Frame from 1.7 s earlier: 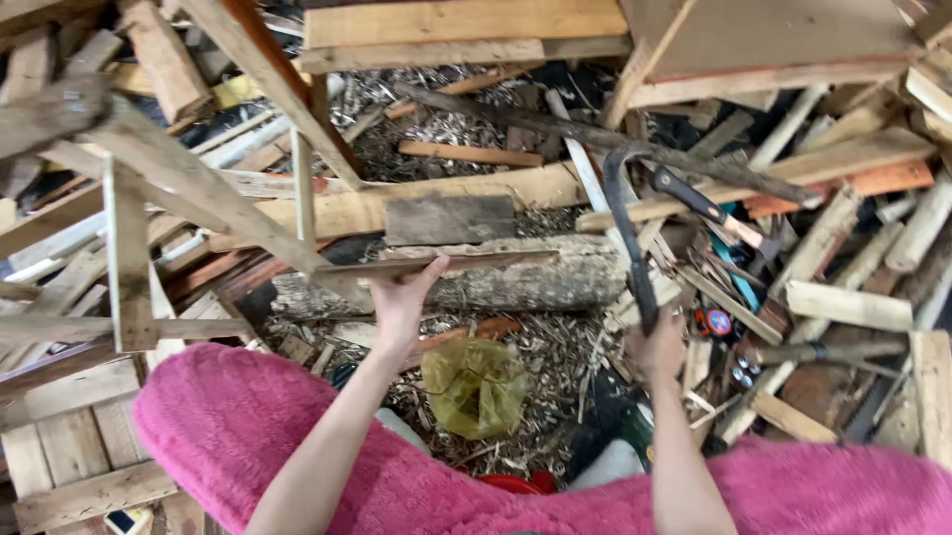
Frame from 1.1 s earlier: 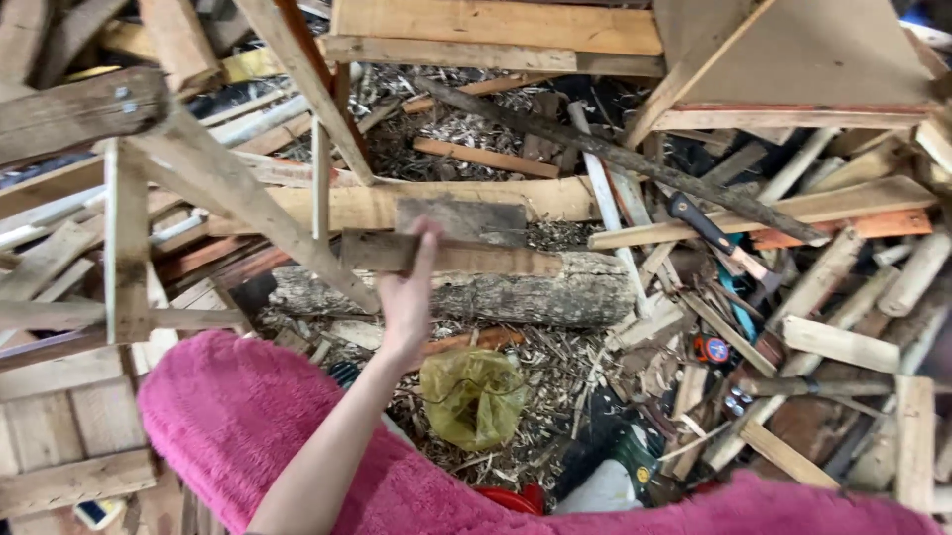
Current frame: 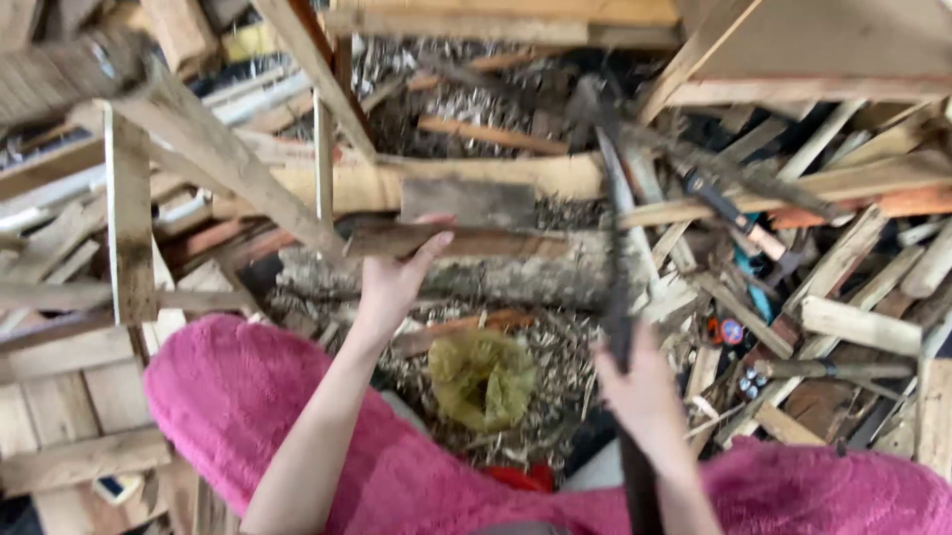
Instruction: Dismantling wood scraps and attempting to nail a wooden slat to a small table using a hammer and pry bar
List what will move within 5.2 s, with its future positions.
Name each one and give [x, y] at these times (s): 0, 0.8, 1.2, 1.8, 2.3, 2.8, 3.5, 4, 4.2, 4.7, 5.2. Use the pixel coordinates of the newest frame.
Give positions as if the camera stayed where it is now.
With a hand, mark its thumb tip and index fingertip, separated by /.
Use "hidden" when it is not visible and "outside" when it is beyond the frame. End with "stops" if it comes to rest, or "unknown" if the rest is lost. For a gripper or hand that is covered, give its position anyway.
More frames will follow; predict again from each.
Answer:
short wooden slat: [455, 241] [458, 248] [453, 241] [468, 242] [469, 253] [459, 249] [467, 248] [463, 251] [465, 247] [460, 250] [449, 263]
long-handled hooked blade (billhook): [619, 320] [653, 320] [579, 340] [583, 345] [632, 334] [581, 353] [583, 338] [685, 318] [581, 340] [660, 325] [577, 354]
left hand: [446, 241]/[450, 218] [444, 252]/[449, 226] [456, 246]/[454, 234] [466, 243]/[464, 228] [457, 252]/[461, 231] [456, 240]/[457, 222] [474, 260]/[469, 245] [452, 260]/[460, 237] [467, 254]/[457, 239] [469, 255]/[458, 240] [447, 261]/[442, 242]
right hand: [601, 351]/[616, 334] [612, 360]/[638, 339] [566, 365]/[573, 363] [576, 357]/[585, 360] [603, 362]/[620, 361] [566, 360]/[574, 361] [568, 365]/[570, 365] [629, 362]/[645, 367] [568, 364]/[573, 371] [619, 350]/[626, 385] [566, 368]/[571, 389]

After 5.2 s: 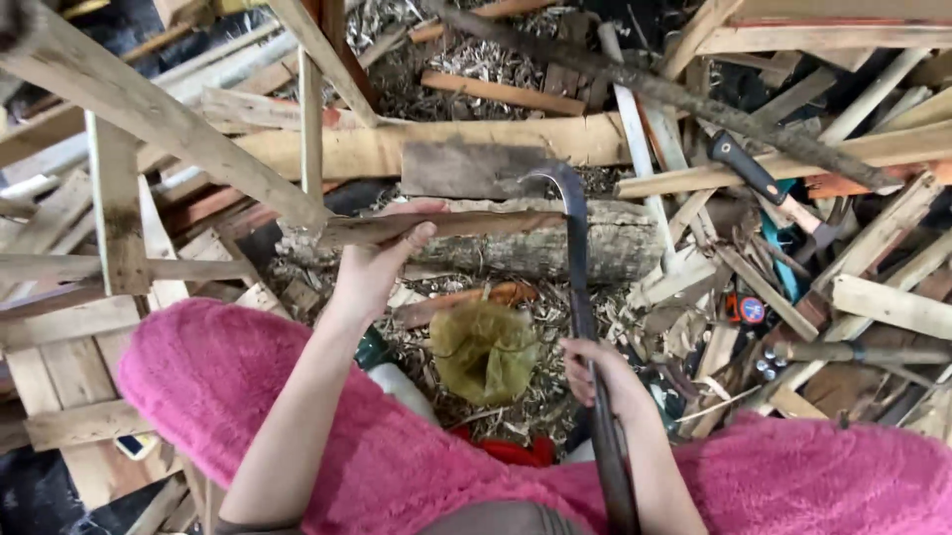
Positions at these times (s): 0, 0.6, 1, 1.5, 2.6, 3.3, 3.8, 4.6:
short wooden slat: [446, 224] [427, 214] [408, 200] [452, 212] [444, 210] [436, 210] [445, 215] [446, 213]
long-handled hooked blade (billhook): [585, 324] [598, 314] [603, 313] [599, 329] [584, 326] [579, 308] stops
left hand: [443, 222]/[439, 202] [408, 213]/[362, 196] [363, 184]/[371, 153] [425, 206]/[419, 191] [432, 202]/[424, 194] [428, 217]/[425, 207] [439, 208]/[437, 196] [445, 199]/[428, 188]
right hand: [573, 338]/[578, 359] [578, 330]/[589, 321] [588, 335]/[599, 316] [585, 355]/[599, 325] [573, 352]/[590, 324] [567, 330]/[580, 307] [571, 326]/[592, 300] [571, 332]/[594, 305]

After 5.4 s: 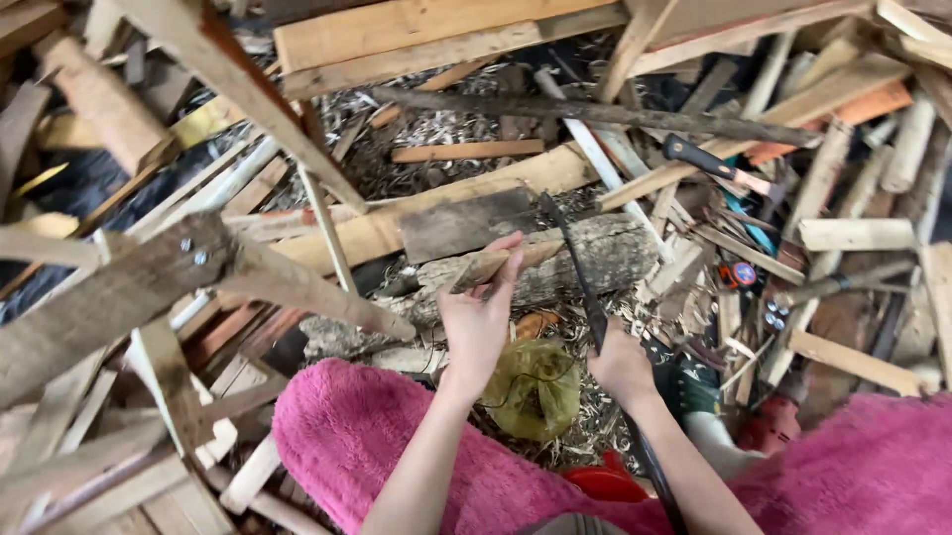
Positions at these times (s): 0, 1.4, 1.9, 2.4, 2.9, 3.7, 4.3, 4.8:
short wooden slat: [501, 263] [476, 332] [478, 317] [506, 293] [507, 293] [500, 281] [508, 291] [498, 282]
long-handled hooked blade (billhook): [599, 327] [610, 337] [626, 346] [695, 280] [640, 335] [635, 318] [624, 327] [827, 221]
left hand: [524, 258]/[521, 241] [465, 354]/[461, 337] [445, 334]/[443, 316] [492, 304]/[490, 291] [491, 303]/[487, 292] [482, 302]/[477, 289] [488, 292]/[476, 286] [470, 291]/[463, 280]
right hand: [588, 353]/[603, 338] [633, 373]/[640, 345] [628, 385]/[627, 369] [672, 319]/[693, 313] [625, 348]/[640, 348] [633, 341]/[645, 362] [622, 356]/[635, 341] [757, 263]/[791, 251]

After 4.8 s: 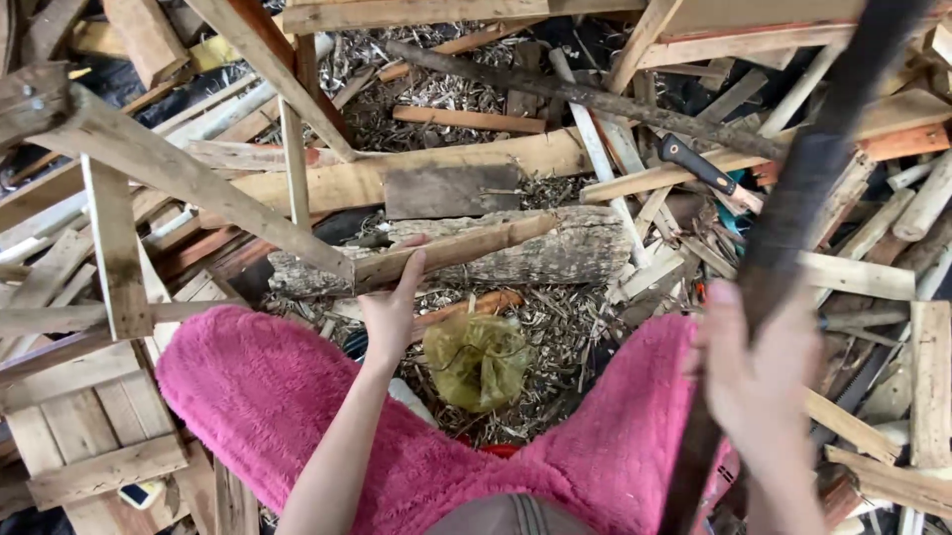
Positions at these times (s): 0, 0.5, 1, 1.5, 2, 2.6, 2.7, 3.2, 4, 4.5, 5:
short wooden slat: [457, 248] [466, 255] [475, 266] [463, 256] [471, 252] [469, 251] [471, 254] [480, 260] [471, 251] [471, 257] [468, 259]
long-handled hooked blade (billhook): [781, 238] [612, 325] [597, 325] [592, 333] [607, 326] [606, 326] [631, 314] [601, 330] [675, 301] [611, 327] [595, 331]
left hand: [427, 251]/[424, 240] [449, 270]/[445, 256] [458, 301]/[462, 278] [419, 243]/[436, 232] [432, 240]/[439, 243] [438, 267]/[430, 248] [442, 275]/[436, 255] [450, 274]/[450, 256] [428, 254]/[430, 241] [423, 249]/[397, 242] [421, 249]/[421, 235]
right hand: [703, 268]/[747, 266] [604, 335]/[610, 353] [587, 344]/[615, 341] [588, 346]/[590, 367] [604, 334]/[624, 342] [601, 347]/[605, 360] [625, 325]/[627, 336] [587, 345]/[606, 341] [646, 330]/[651, 320] [604, 343]/[610, 355] [588, 342]/[598, 352]

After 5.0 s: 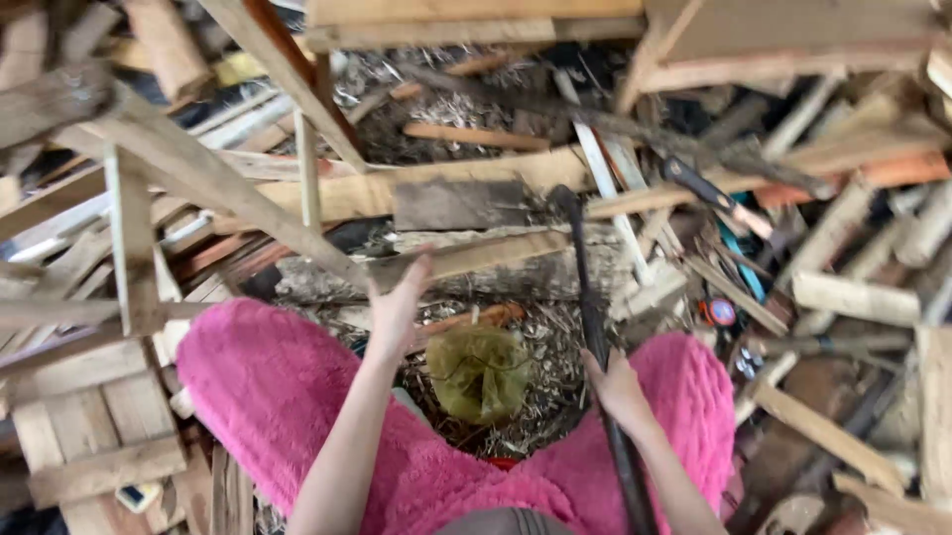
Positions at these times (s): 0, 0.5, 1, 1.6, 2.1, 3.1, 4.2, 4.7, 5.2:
short wooden slat: [469, 259] [481, 243] [477, 243] [474, 239] [478, 247] [508, 199] [668, 166] [564, 194] [442, 243]
long-handled hooked blade (billhook): [595, 334] [604, 339] [754, 275] [587, 331] [743, 270] [587, 333] [582, 328] [574, 322] [641, 272]
left hand: [422, 248]/[423, 234] [438, 248]/[439, 242] [426, 265]/[426, 280] [423, 219]/[438, 215] [413, 229]/[413, 224] [476, 151]/[482, 142] [679, 182]/[689, 145] [579, 193]/[599, 170] [375, 222]/[382, 217]
right hand: [588, 344]/[598, 355] [589, 366]/[594, 368] [695, 313]/[742, 260] [572, 364]/[583, 359] [682, 325]/[716, 306] [594, 369]/[603, 353] [571, 355]/[582, 341] [561, 346]/[573, 340] [608, 314]/[640, 255]

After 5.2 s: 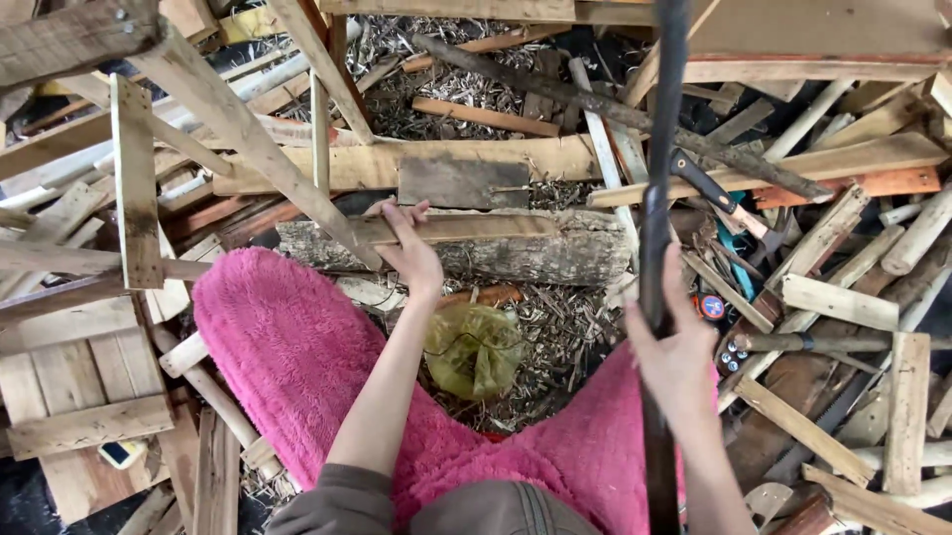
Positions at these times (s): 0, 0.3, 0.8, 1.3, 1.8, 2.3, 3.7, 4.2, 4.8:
short wooden slat: [452, 227] [462, 216] [460, 221] [465, 215] [472, 236] [469, 245] [539, 161] [649, 275] [430, 235]
long-handled hooked blade (billhook): [653, 267] [579, 328] [592, 315] [635, 321] [675, 292] [603, 324] [599, 315] [585, 308] [604, 321]
left hand: [386, 201]/[394, 196] [408, 190]/[424, 194] [416, 195]/[415, 194] [440, 208]/[407, 212] [414, 224]/[411, 215] [400, 225]/[401, 220] [548, 145]/[549, 121] [713, 314]/[706, 297] [382, 243]/[376, 248]
right hand: [617, 307]/[653, 250] [563, 361]/[578, 311] [582, 328]/[604, 326] [616, 339]/[615, 341] [644, 332]/[712, 276] [589, 339]/[602, 342] [588, 338]/[600, 341] [585, 336]/[589, 342] [589, 352]/[613, 309]

